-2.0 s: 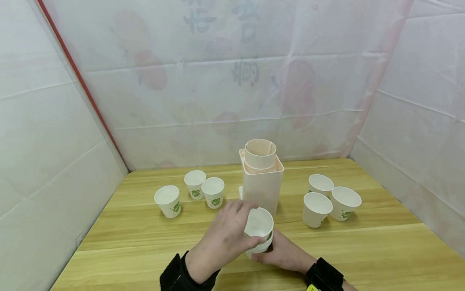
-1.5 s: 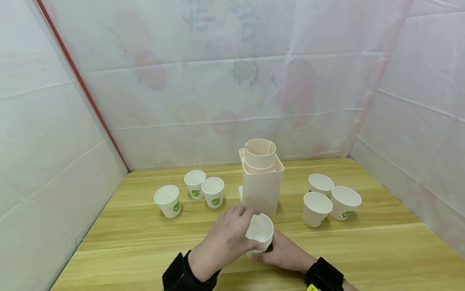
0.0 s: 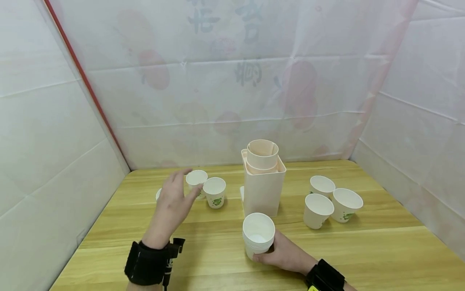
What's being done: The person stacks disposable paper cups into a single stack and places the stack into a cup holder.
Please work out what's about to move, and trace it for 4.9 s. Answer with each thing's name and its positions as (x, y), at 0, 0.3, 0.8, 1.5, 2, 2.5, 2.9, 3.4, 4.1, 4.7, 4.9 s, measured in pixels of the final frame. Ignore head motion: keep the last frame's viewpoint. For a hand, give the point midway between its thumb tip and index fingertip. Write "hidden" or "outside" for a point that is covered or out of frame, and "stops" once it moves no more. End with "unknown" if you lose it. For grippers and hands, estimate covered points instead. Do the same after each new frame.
white paper cup with green logo: (158, 195) (158, 195) (176, 198) (177, 198) (182, 195) (198, 191) (222, 196) (246, 203) (263, 215) (268, 227) (268, 229)
left hand: (198, 178) (181, 179) (175, 187) (175, 190) (179, 184) (196, 179) (218, 181) (245, 192) (267, 209) (275, 224) (275, 229)

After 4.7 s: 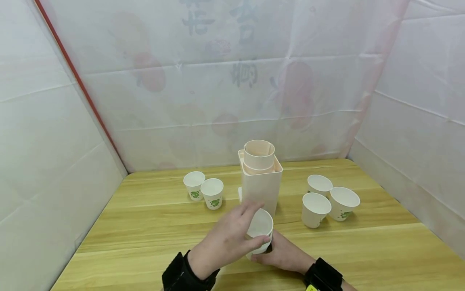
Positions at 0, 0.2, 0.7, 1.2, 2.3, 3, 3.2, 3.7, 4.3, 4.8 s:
white paper cup with green logo: (194, 186) (194, 186) (194, 186) (194, 186) (194, 186) (195, 183) (195, 184) (194, 183) (194, 183) (187, 179)
left hand: (271, 224) (272, 228) (270, 232) (260, 216) (190, 168) (195, 176) (195, 176) (193, 176) (193, 178) (183, 174)

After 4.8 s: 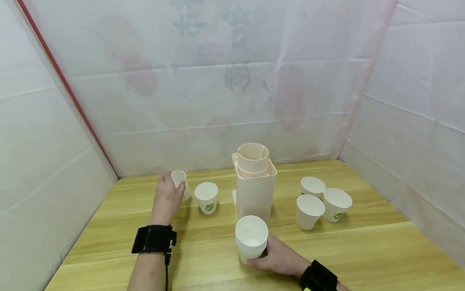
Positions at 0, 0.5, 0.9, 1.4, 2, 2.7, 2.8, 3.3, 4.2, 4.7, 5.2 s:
white paper cup with green logo: (181, 184) (186, 175) (196, 173) (233, 192) (254, 218) (256, 231) (256, 232) (255, 233) (252, 231) stops
left hand: (177, 179) (181, 170) (194, 166) (232, 184) (259, 209) (261, 231) (260, 234) (259, 235) (215, 185) (207, 187) (211, 190)

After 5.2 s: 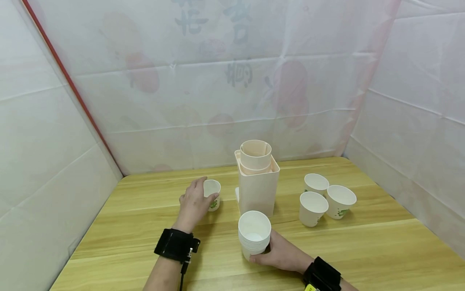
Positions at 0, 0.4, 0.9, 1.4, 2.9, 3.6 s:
white paper cup with green logo: (212, 195) (211, 196) (211, 190) (214, 184) (258, 223) hidden
left hand: (214, 188) (213, 189) (213, 184) (217, 178) (265, 219) unknown

